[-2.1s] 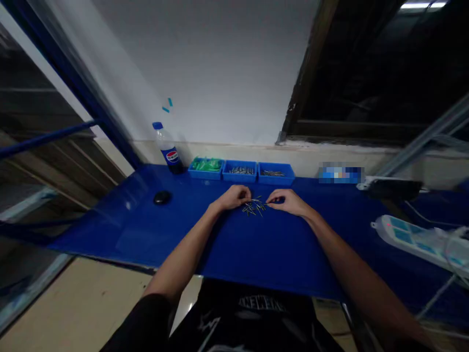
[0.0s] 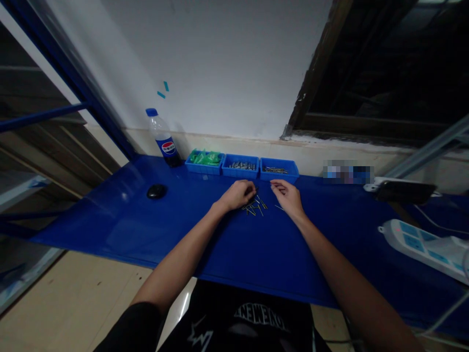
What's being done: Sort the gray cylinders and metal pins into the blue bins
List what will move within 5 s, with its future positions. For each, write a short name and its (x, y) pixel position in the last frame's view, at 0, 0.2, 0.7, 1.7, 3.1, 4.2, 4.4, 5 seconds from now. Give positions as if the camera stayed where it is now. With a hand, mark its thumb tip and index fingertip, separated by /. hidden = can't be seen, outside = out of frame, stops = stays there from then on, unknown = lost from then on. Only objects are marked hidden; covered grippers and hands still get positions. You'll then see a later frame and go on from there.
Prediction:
left hand: (254, 193)/(255, 194) (254, 190)/(260, 188) (252, 189)/(259, 185) (248, 196)/(265, 196) (253, 190)/(262, 183) (250, 194)/(256, 197) (250, 196)/(255, 196) (245, 194)/(250, 193)
right hand: (272, 186)/(269, 183) (272, 181)/(270, 178) (272, 182)/(270, 180) (272, 185)/(272, 181) (269, 204)/(265, 193) (271, 188)/(269, 186) stops

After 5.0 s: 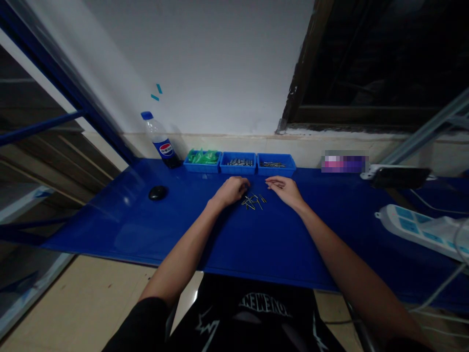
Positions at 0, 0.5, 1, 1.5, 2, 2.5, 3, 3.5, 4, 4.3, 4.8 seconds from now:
metal pin: hidden (246, 193) (250, 183) (258, 184) hidden hidden hidden hidden hidden hidden hidden
metal pin: hidden hidden hidden hidden hidden (256, 195) (257, 182) (258, 184) hidden hidden hidden
left hand: (244, 189)/(249, 188) (242, 193)/(251, 186) (249, 179)/(251, 175) (257, 184)/(253, 182) (250, 191)/(254, 193) (250, 193)/(252, 195) (254, 185)/(253, 181) (257, 188)/(254, 182) (258, 191)/(259, 188) (261, 201)/(265, 201) (258, 196)/(259, 197)
right hand: (268, 184)/(265, 182) (268, 185)/(265, 182) (266, 183)/(265, 180) (261, 184)/(261, 182) (271, 177)/(274, 164) (271, 180)/(271, 172) (266, 181)/(264, 178) (262, 184)/(261, 181) (269, 176)/(268, 171) (270, 177)/(270, 166) (269, 178)/(268, 169)

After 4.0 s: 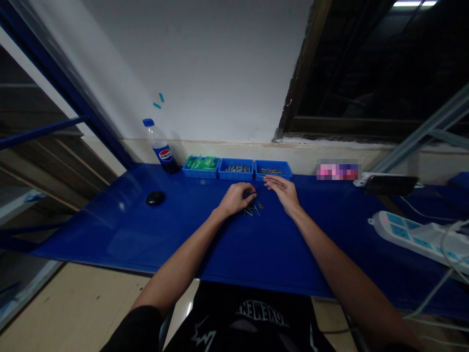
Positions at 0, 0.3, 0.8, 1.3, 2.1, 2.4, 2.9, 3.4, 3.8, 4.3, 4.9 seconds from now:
metal pin: hidden hidden (259, 203) (259, 191) (259, 191) (265, 171) hidden hidden hidden hidden hidden
metal pin: hidden hidden hidden hidden hidden hidden hidden (249, 196) (252, 186) (258, 189) (264, 171)
left hand: (256, 197)/(257, 194) (258, 207)/(263, 207) (256, 202)/(256, 203) (254, 195)/(255, 193) (254, 200)/(254, 197) (251, 200)/(253, 196) (246, 194)/(252, 187) (243, 198)/(252, 192) (252, 188)/(255, 184) (255, 189)/(252, 184) (245, 196)/(245, 190)
right hand: (267, 182)/(265, 177) (267, 183)/(268, 173) (267, 185)/(266, 176) (263, 186)/(262, 185) (263, 191)/(263, 189) (269, 183)/(269, 174) (268, 184)/(267, 179) (267, 185)/(266, 180) (266, 185)/(265, 180) (261, 191)/(260, 188) (266, 182)/(269, 170)

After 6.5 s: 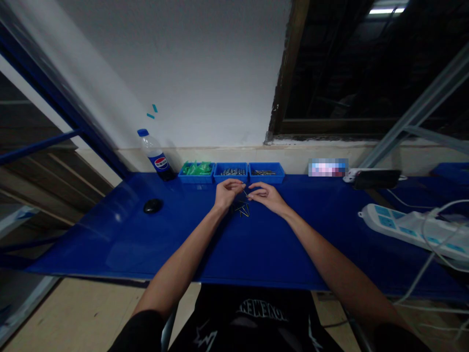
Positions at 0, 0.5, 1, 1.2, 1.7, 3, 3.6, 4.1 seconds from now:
metal pin: (245, 192) (248, 190) (257, 172) hidden hidden hidden hidden hidden
metal pin: hidden hidden hidden (244, 202) (252, 191) hidden hidden hidden
metal pin: hidden hidden hidden hidden hidden (246, 203) (250, 195) (249, 192)
left hand: (248, 186)/(241, 184) (251, 190)/(244, 187) (244, 202)/(246, 200) (242, 203)/(245, 204) (249, 195)/(248, 192) (242, 206)/(242, 203) (245, 201)/(247, 196) (250, 195)/(248, 186)
right hand: (250, 196)/(249, 189) (251, 193)/(250, 187) (258, 185)/(261, 172) (259, 185)/(262, 171) (258, 186)/(257, 181) (248, 208)/(245, 204) (254, 198)/(251, 196) (251, 194)/(250, 191)

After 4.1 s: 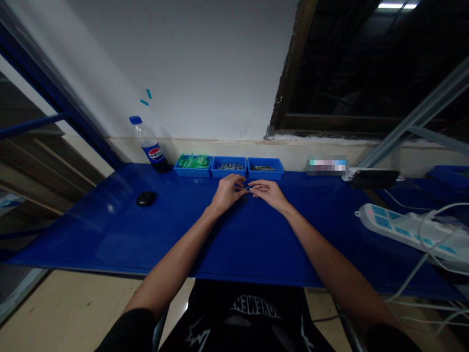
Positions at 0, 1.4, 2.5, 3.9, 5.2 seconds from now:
left hand: (248, 191)/(246, 182) (245, 192)/(247, 188) (247, 190)/(248, 191) (246, 189)/(248, 183) (239, 192)/(243, 190)
right hand: (250, 190)/(248, 187) (257, 196)/(253, 195) (252, 189)/(254, 185) (254, 187)/(255, 186) (259, 182)/(259, 176)

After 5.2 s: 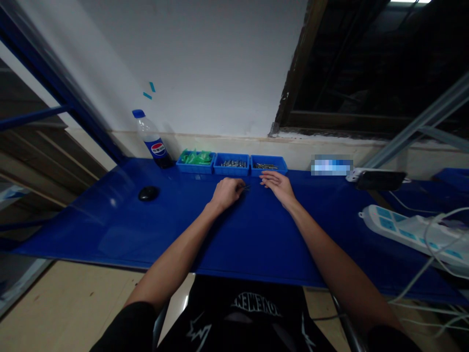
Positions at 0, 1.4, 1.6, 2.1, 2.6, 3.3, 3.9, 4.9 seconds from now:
metal pin: hidden hidden (248, 192) (248, 192) (248, 192) (248, 193) (252, 183) hidden
left hand: (241, 189)/(245, 187) (240, 194)/(249, 190) (239, 192)/(248, 188) (249, 185)/(248, 178) (253, 190)/(252, 182) (247, 192)/(248, 195) (250, 186)/(248, 179) (242, 190)/(247, 191)
right hand: (262, 180)/(262, 174) (263, 177)/(263, 171) (264, 177)/(262, 172) (260, 180)/(256, 177) (257, 187)/(255, 184) (263, 178)/(262, 171) (258, 182)/(255, 180) (263, 178)/(263, 170)

